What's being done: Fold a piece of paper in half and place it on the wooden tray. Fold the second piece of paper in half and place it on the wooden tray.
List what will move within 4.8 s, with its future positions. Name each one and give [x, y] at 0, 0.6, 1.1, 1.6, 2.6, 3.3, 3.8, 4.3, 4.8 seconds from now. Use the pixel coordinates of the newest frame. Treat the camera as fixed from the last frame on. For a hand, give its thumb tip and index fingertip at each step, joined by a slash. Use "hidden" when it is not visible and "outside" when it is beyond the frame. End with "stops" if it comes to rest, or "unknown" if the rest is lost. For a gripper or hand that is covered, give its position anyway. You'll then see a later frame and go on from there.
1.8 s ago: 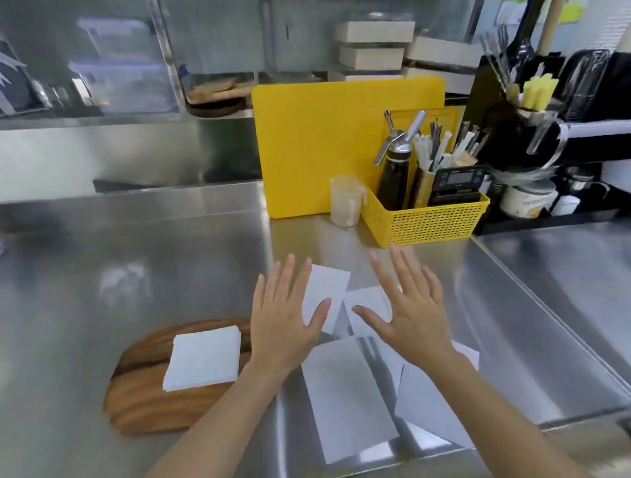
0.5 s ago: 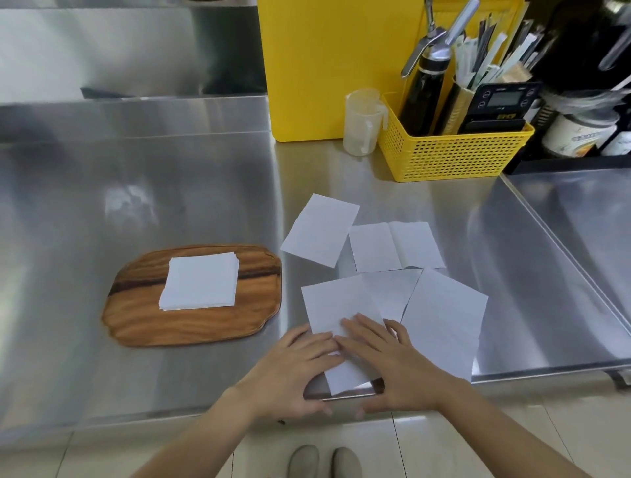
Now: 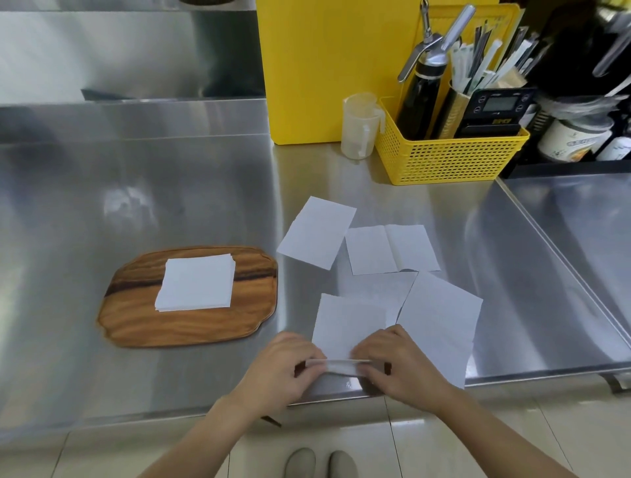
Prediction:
white paper sheet: [347, 337] [344, 322] [343, 320] [341, 313] [334, 310] [191, 274] [179, 273] [192, 259] [192, 259]
left hand: [327, 361]/[325, 363] [324, 308]/[323, 288] [332, 355]/[324, 345] [329, 331]/[326, 337] [300, 292]/[298, 299] [172, 259]/[176, 266] [168, 262]/[162, 268] [235, 229]/[223, 212] [303, 226]/[304, 209]
right hand: [357, 365]/[351, 363] [354, 299]/[350, 298] [355, 350]/[360, 336] [369, 323]/[370, 330] [350, 278]/[357, 287] [238, 253]/[242, 261] [230, 254]/[238, 261] [284, 236]/[303, 217] [318, 235]/[328, 218]

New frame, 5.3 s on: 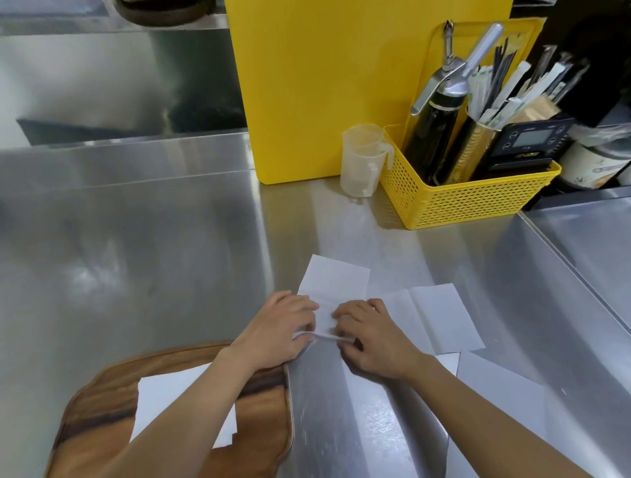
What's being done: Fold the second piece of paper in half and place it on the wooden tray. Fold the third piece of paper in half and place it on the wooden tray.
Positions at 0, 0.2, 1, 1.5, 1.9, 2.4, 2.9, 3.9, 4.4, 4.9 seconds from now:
white paper sheet: [331, 298] [332, 299] [327, 302] [328, 299] [327, 297] [294, 318] [196, 391] [186, 407] stops
white paper sheet: [501, 402] [501, 402] [501, 402] [501, 402] [501, 402] [501, 402] [501, 402] [501, 402] [501, 402] [477, 423]
left hand: [314, 333]/[308, 333] [320, 321]/[314, 322] [303, 304]/[303, 269] [311, 322]/[309, 320] [306, 298]/[307, 303] [260, 288]/[263, 293] [156, 360]/[150, 370] [177, 354]/[163, 334] [368, 361]/[346, 312] [510, 462]/[497, 394]
right hand: [341, 343]/[340, 336] [345, 327]/[344, 330] [347, 296]/[346, 286] [339, 322]/[343, 319] [346, 302]/[345, 306] [315, 295]/[318, 302] [215, 360]/[237, 363] [238, 353]/[260, 350] [382, 372]/[404, 323] [499, 425]/[518, 374]

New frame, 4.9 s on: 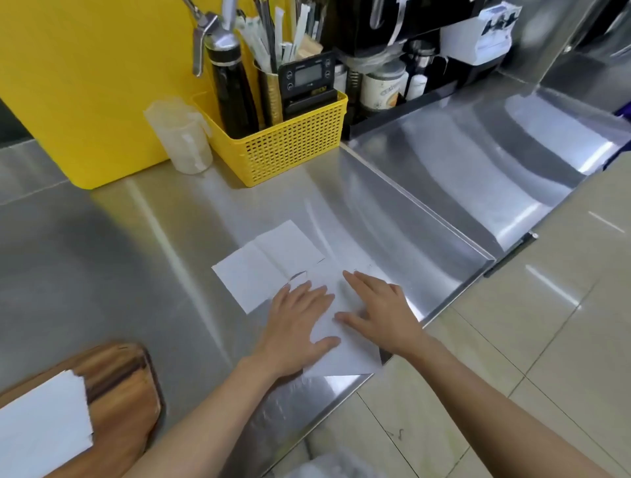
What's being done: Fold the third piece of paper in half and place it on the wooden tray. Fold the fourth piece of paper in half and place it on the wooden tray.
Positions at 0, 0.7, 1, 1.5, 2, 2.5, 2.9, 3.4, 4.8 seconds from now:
white paper sheet: [340, 320] [326, 310] [327, 297] [332, 307] [332, 303] [300, 321] [177, 367] [59, 417] [26, 442]
left hand: [340, 332]/[334, 289] [313, 294]/[313, 308] [319, 287]/[319, 295] [318, 322]/[310, 275] [317, 320]/[315, 326] [279, 319]/[278, 315] [101, 370]/[103, 379] outside [126, 331]/[101, 308]
right hand: [335, 311]/[345, 268] [340, 325]/[321, 298] [342, 299]/[341, 303] [344, 297]/[346, 287] [337, 348]/[343, 333] [320, 324]/[320, 328] [170, 348]/[181, 352] [48, 390]/[70, 394] [157, 321]/[179, 275]

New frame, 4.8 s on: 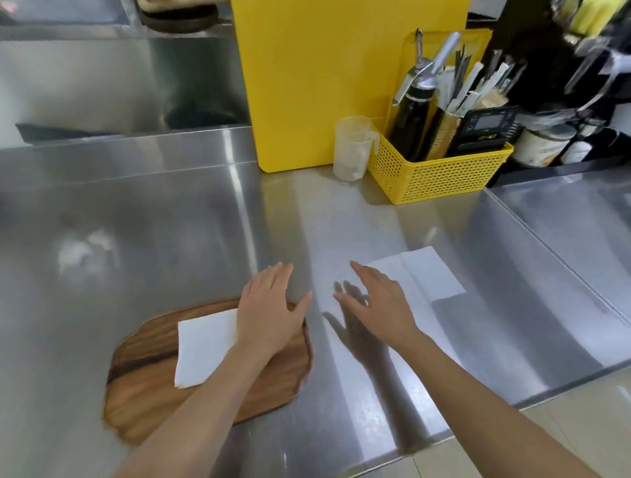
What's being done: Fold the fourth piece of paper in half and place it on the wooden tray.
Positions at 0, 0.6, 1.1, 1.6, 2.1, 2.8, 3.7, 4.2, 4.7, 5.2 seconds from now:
creased white paper sheet: [414, 277] [415, 272] [411, 269] [417, 280] [403, 301] [397, 277] [408, 283] [405, 279] [401, 284] [355, 298]
left hand: [309, 290]/[288, 266] [426, 291]/[404, 264] [419, 281]/[414, 289] [409, 244]/[394, 250] [389, 296]/[368, 263] [375, 290]/[393, 264] [392, 292]/[387, 276] [394, 293]/[391, 299] [385, 280]/[384, 280] [325, 274]/[324, 281]
right hand: [335, 290]/[351, 259] [432, 292]/[434, 262] [428, 298]/[424, 285] [438, 270]/[453, 278] [422, 286]/[421, 279] [426, 287]/[412, 273] [417, 284]/[424, 270] [426, 301]/[417, 290] [415, 279]/[416, 282] [369, 273]/[379, 280]

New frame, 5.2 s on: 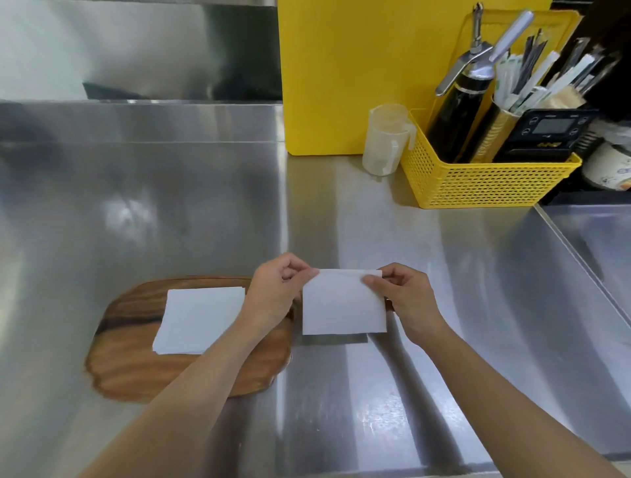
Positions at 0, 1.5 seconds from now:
creased white paper sheet: [343, 302] [205, 320]
left hand: [314, 270]/[311, 277] [173, 289]/[168, 299]
right hand: [363, 277]/[373, 288] [234, 290]/[241, 300]

